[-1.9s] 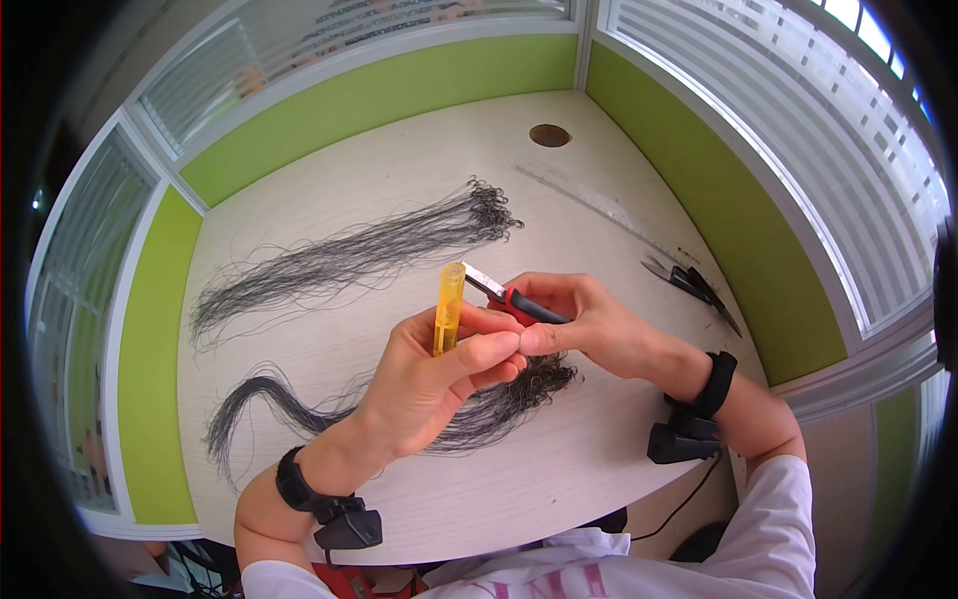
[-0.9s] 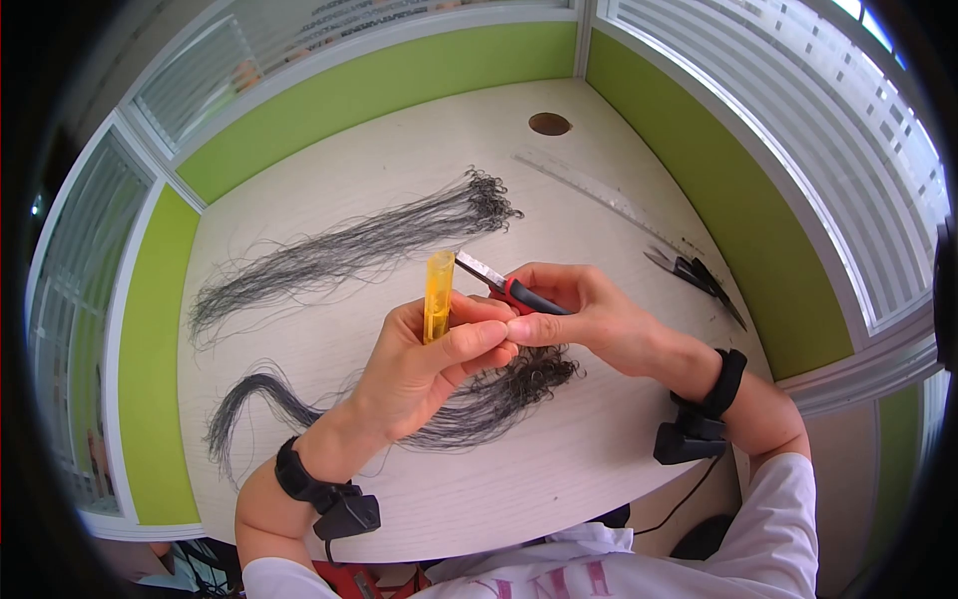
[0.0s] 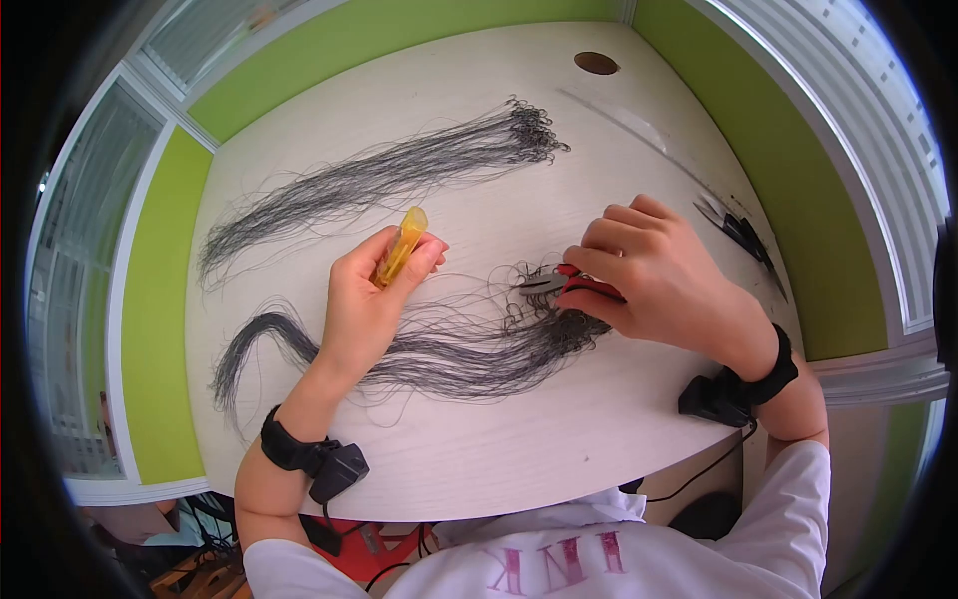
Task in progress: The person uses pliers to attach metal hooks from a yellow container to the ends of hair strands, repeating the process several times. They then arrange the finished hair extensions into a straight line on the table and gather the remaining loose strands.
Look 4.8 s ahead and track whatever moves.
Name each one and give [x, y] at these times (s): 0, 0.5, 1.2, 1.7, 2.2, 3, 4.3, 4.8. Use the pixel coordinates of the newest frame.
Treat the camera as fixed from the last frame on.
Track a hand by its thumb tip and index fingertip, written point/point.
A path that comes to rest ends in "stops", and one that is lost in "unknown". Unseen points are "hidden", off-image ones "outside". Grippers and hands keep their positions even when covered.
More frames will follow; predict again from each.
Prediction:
yellow translucent plastic tube: [401, 247] [410, 258] [433, 285] [422, 278] [417, 276] [412, 291] [438, 313] [461, 308]
red and black pliers: [567, 280] [566, 296] [624, 254] [590, 249] [554, 255] [553, 263] [544, 290] [559, 288]
metal hook with black strand: hidden hidden [573, 260] [533, 249] [486, 258] [474, 277] [474, 285] [483, 283]
left hand: [429, 246]/[437, 248] [439, 263]/[439, 266] [455, 292]/[447, 289] [448, 279]/[450, 265] [454, 277]/[489, 257] [462, 295]/[458, 290] [459, 308]/[454, 303] [486, 324]/[467, 315]
right hand: [566, 295]/[588, 272] [568, 312]/[593, 286] [621, 271]/[642, 249] [590, 269]/[607, 247] [546, 289]/[558, 252] [551, 298]/[563, 252] [563, 311]/[563, 276] [575, 299]/[574, 266]

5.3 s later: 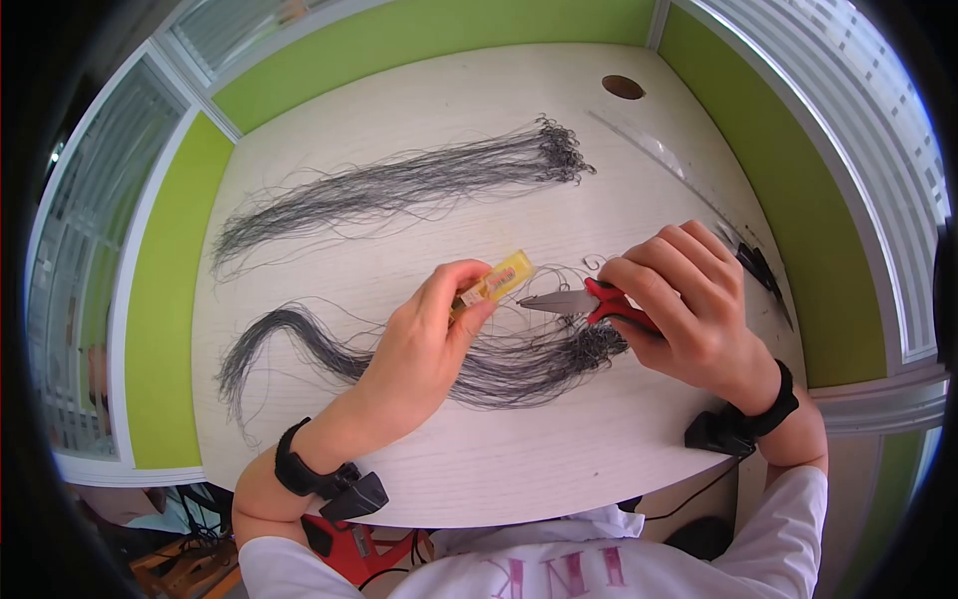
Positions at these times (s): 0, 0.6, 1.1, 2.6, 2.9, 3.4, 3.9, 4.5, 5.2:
yellow translucent plastic tube: [489, 288] [448, 265] [432, 260] [499, 359] [482, 349] [471, 269] [493, 341] [503, 339] [495, 340]
red and black pliers: [596, 302] [600, 302] [589, 297] [584, 293] [584, 289] [589, 289] [579, 296] stops
metal hook with black strand: [516, 304] [517, 305] [510, 296] [510, 279] [511, 271] [517, 274] [507, 283] [508, 282] [505, 276]
left hand: [482, 301]/[475, 271] [452, 269]/[444, 230] [450, 275]/[439, 232] [536, 387]/[481, 353] [535, 364]/[482, 351] [478, 281]/[463, 255] [529, 356]/[491, 334] [522, 355]/[498, 334] [518, 355]/[492, 334]
right hand: [611, 309]/[614, 275] [614, 306]/[623, 276] [607, 305]/[609, 276] [569, 322]/[603, 298] [569, 315]/[610, 302] [575, 314]/[610, 289] [568, 320]/[600, 299] stops

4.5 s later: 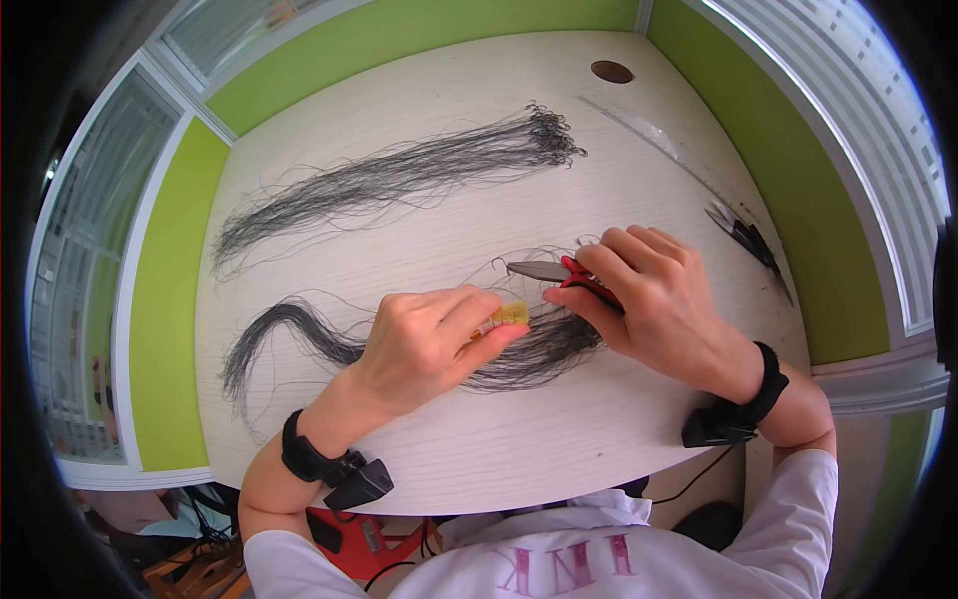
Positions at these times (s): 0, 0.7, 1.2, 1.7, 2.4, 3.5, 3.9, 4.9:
yellow translucent plastic tube: [498, 319] [491, 320] [497, 325] [500, 326] [379, 267] [364, 262] [360, 260] [463, 289]
red and black pliers: [570, 274] [572, 269] [567, 276] [567, 272] [607, 194] [607, 180] [614, 221] [602, 270]
metal hook with black strand: [503, 265] [500, 259] [497, 266] [495, 266] [556, 179] [565, 171] hidden hidden
left hand: [519, 334]/[493, 314] [514, 334]/[488, 313] [516, 342]/[499, 322] [515, 338]/[496, 322] [411, 265]/[394, 280] [184, 224]/[180, 233] [378, 264]/[360, 249] [494, 297]/[485, 292]
right hand: [561, 298]/[593, 276] [558, 295]/[595, 275] [558, 298]/[591, 276] [554, 299]/[590, 276] [594, 203]/[626, 204] [596, 192]/[622, 184] [604, 237]/[632, 224] [604, 289]/[620, 269]

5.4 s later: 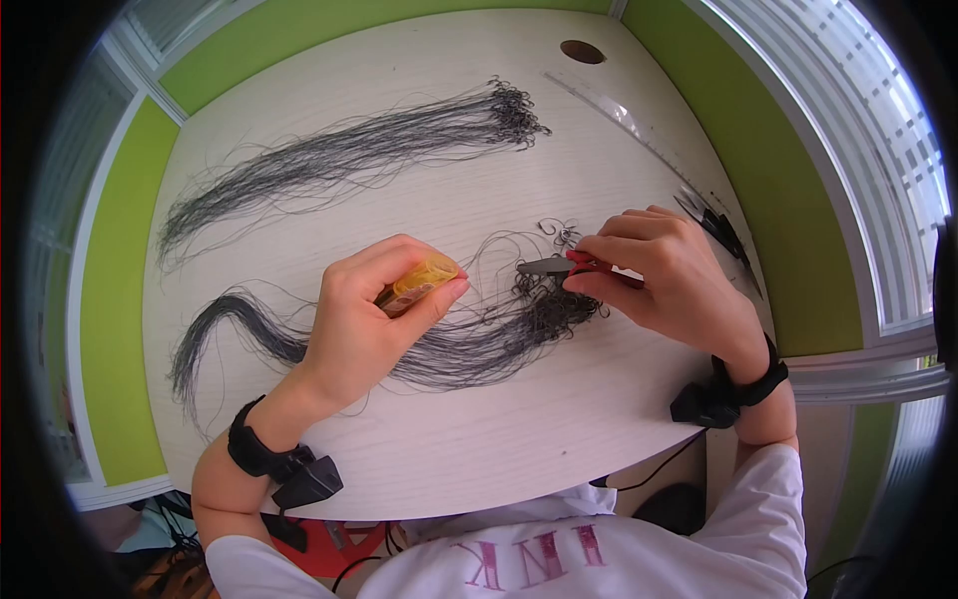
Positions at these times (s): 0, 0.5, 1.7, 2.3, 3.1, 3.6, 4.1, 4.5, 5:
yellow translucent plastic tube: [416, 285] [448, 278] [424, 263] [410, 262] [428, 274] [504, 332] [510, 326] [440, 252] [390, 225]
red and black pliers: [576, 265] [561, 274] [578, 252] [560, 265] [555, 273] [569, 247] [586, 240] [571, 283] [562, 278]
metal hook with black strand: [518, 270] [498, 281] [507, 253] [468, 256] [477, 269] [489, 235] [505, 229] [481, 285] [473, 279]
left hand: [453, 288]/[448, 280] [492, 296]/[485, 286] [474, 274]/[467, 259] [455, 274]/[459, 275] [468, 286]/[468, 286] [514, 353]/[507, 321] [492, 343]/[489, 309] [445, 273]/[427, 241] [405, 236]/[399, 197]
right hand: [581, 286]/[590, 254] [563, 298]/[579, 270] [574, 281]/[588, 236] [552, 295]/[575, 251] [563, 292]/[572, 256] [583, 260]/[589, 229] [598, 254]/[610, 223] [588, 286]/[592, 253] [572, 285]/[577, 257]

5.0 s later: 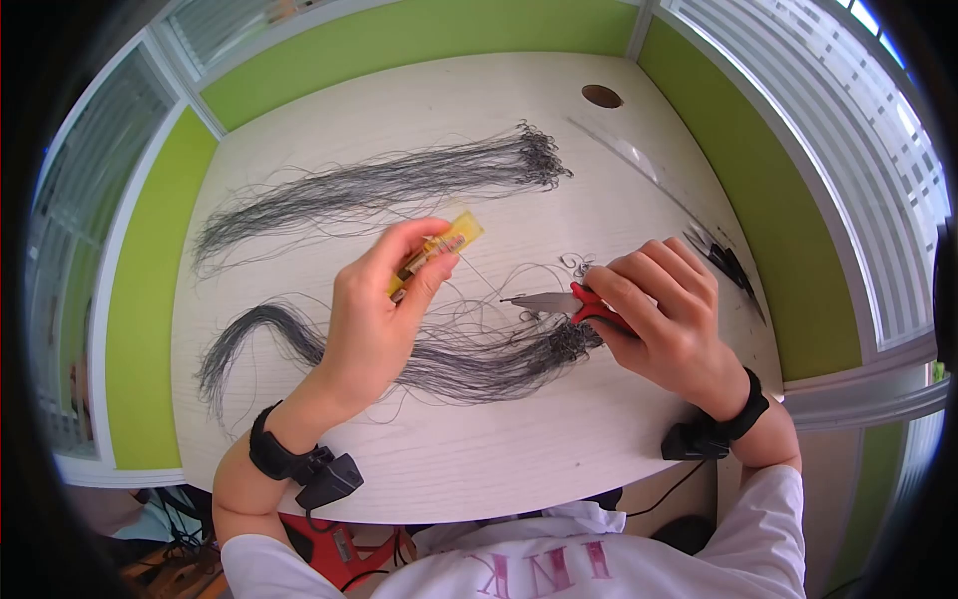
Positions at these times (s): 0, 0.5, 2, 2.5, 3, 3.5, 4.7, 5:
yellow translucent plastic tube: [436, 252] [519, 349] [519, 342] [526, 348] [499, 341] [464, 285] [471, 272] [449, 299]
red and black pliers: [581, 302] [575, 304] [563, 303] [564, 298] [589, 283] [578, 304] [574, 291] [594, 260]
metal hook with black strand: [506, 301] [508, 300] [496, 297] [496, 296] [520, 281] [499, 300] [499, 282] [516, 249]
left hand: [448, 262]/[443, 228] [523, 373]/[500, 348] [510, 357]/[496, 337] [522, 387]/[511, 366] [508, 363]/[505, 327] [461, 288]/[485, 295] [466, 277]/[491, 289] [471, 308]/[476, 302]
right hand: [589, 309]/[594, 284] [585, 314]/[588, 289] [550, 324]/[582, 304] [551, 320]/[578, 294] [575, 326]/[587, 278] [563, 342]/[581, 290] [563, 316]/[589, 274] [585, 282]/[612, 243]

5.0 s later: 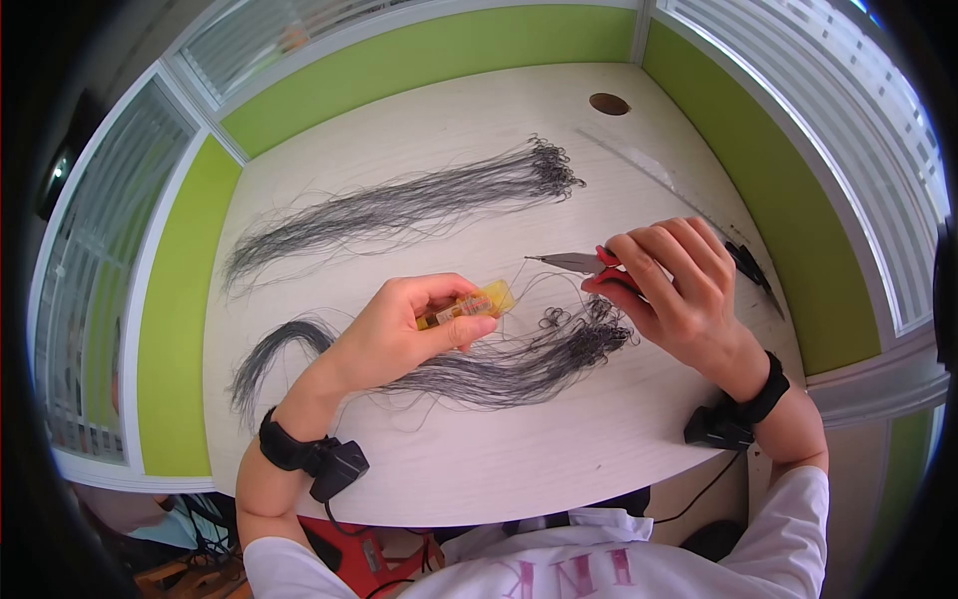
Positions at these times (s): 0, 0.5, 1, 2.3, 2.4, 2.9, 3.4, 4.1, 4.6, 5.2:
yellow translucent plastic tube: [467, 308] [273, 243] [213, 237] [326, 296] [334, 263] [449, 267] [447, 273] [481, 283] [475, 277] [476, 275]
red and black pliers: [602, 265] [611, 173] [600, 182] [624, 260] [618, 267] [623, 272] [627, 266] [605, 295] [603, 278] [593, 292]
metal hook with black strand: [527, 259] [558, 174] [567, 182] hidden hidden hidden hidden hidden hidden hidden
left hand: [487, 316]/[494, 311] [291, 254]/[286, 258] [228, 240]/[218, 246] [386, 271]/[403, 268] [419, 244]/[437, 243] [502, 263]/[513, 265] [501, 264]/[510, 269] [531, 299]/[545, 279] [524, 294]/[533, 287] [522, 283]/[528, 278]
right hand: [596, 287]/[617, 248] [607, 195]/[622, 164] [593, 200]/[608, 179] [625, 276]/[639, 254] [616, 283]/[636, 263] [623, 288]/[646, 273] [626, 282]/[644, 264] [607, 317]/[611, 299] [606, 301]/[604, 285] [593, 323]/[602, 297]

